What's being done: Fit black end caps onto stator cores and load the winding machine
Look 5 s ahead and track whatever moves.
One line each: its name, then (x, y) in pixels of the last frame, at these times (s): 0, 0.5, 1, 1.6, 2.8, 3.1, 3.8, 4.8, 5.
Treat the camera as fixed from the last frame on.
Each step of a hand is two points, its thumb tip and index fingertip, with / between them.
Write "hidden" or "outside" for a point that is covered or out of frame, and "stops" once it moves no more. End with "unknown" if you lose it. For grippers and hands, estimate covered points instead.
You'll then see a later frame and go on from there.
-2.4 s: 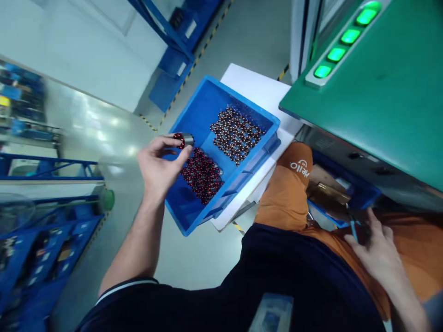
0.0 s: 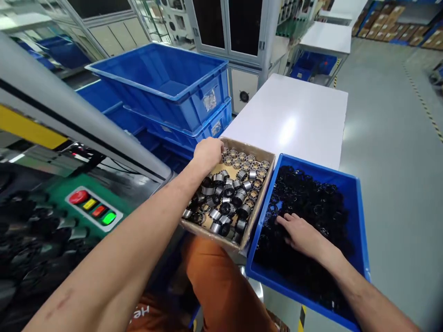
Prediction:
silver stator core: hidden hidden hidden (231, 235) (230, 237) (235, 227) (240, 232) stops
silver stator core: hidden hidden hidden (234, 255) (233, 248) (233, 246) (242, 251) stops
black plastic end cap: hidden hidden (283, 215) (243, 234) (237, 233) (235, 235) hidden hidden hidden
black plastic end cap: hidden hidden hidden (255, 236) (269, 231) (261, 227) (255, 229) (254, 231) (252, 231)
right hand: (288, 235)/(276, 225) (286, 227)/(276, 220) (285, 216)/(275, 205) (248, 235)/(240, 228) (259, 235)/(260, 227) (260, 231)/(260, 223) (252, 253)/(252, 214) (250, 252)/(252, 218) (248, 256)/(251, 224)

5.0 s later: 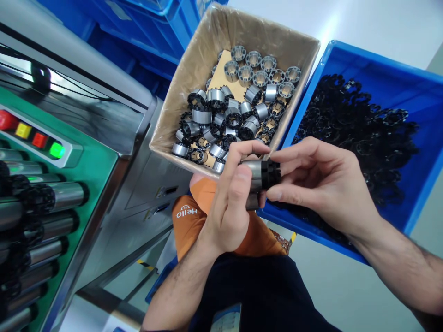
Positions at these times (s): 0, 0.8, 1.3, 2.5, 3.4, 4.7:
silver stator core: (253, 174) (255, 184) hidden hidden hidden hidden
silver stator core: (252, 200) (208, 174) (187, 161) (257, 178) (260, 178) (250, 173)
black plastic end cap: (271, 172) (273, 188) hidden hidden hidden hidden
black plastic end cap: hidden hidden (293, 159) (271, 179) (275, 178) hidden
black plastic end cap: hidden hidden hidden (278, 151) (285, 151) (263, 175)
left hand: (247, 159)/(267, 154) (273, 193)/(280, 164) (228, 152)/(208, 133) (260, 164)/(267, 136) (273, 185)/(286, 147) (243, 157)/(265, 159)
right hand: (262, 209)/(270, 161) (263, 210)/(267, 172) (294, 166)/(288, 153) (273, 175)/(268, 174) (272, 170)/(278, 173) (262, 197)/(261, 177)

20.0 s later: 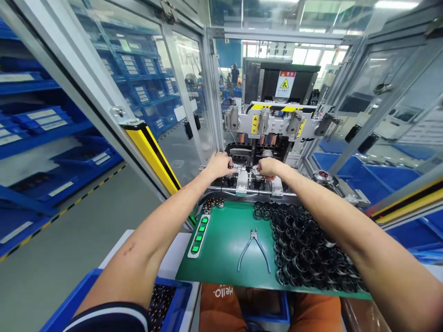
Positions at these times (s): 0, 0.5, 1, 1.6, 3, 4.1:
stator with copper winding: (232, 169) (231, 172) (218, 209) (223, 229) hidden hidden
stator with copper winding: (257, 170) (248, 194) (236, 224) (232, 227) stops
stator with red winding: hidden hidden (291, 173) (291, 173) (289, 173) (297, 159)
left hand: (235, 171)/(229, 166) (235, 175)/(232, 169) (221, 217)/(217, 211) (282, 180)/(280, 174) (291, 181)/(287, 175) (301, 164)/(293, 162)

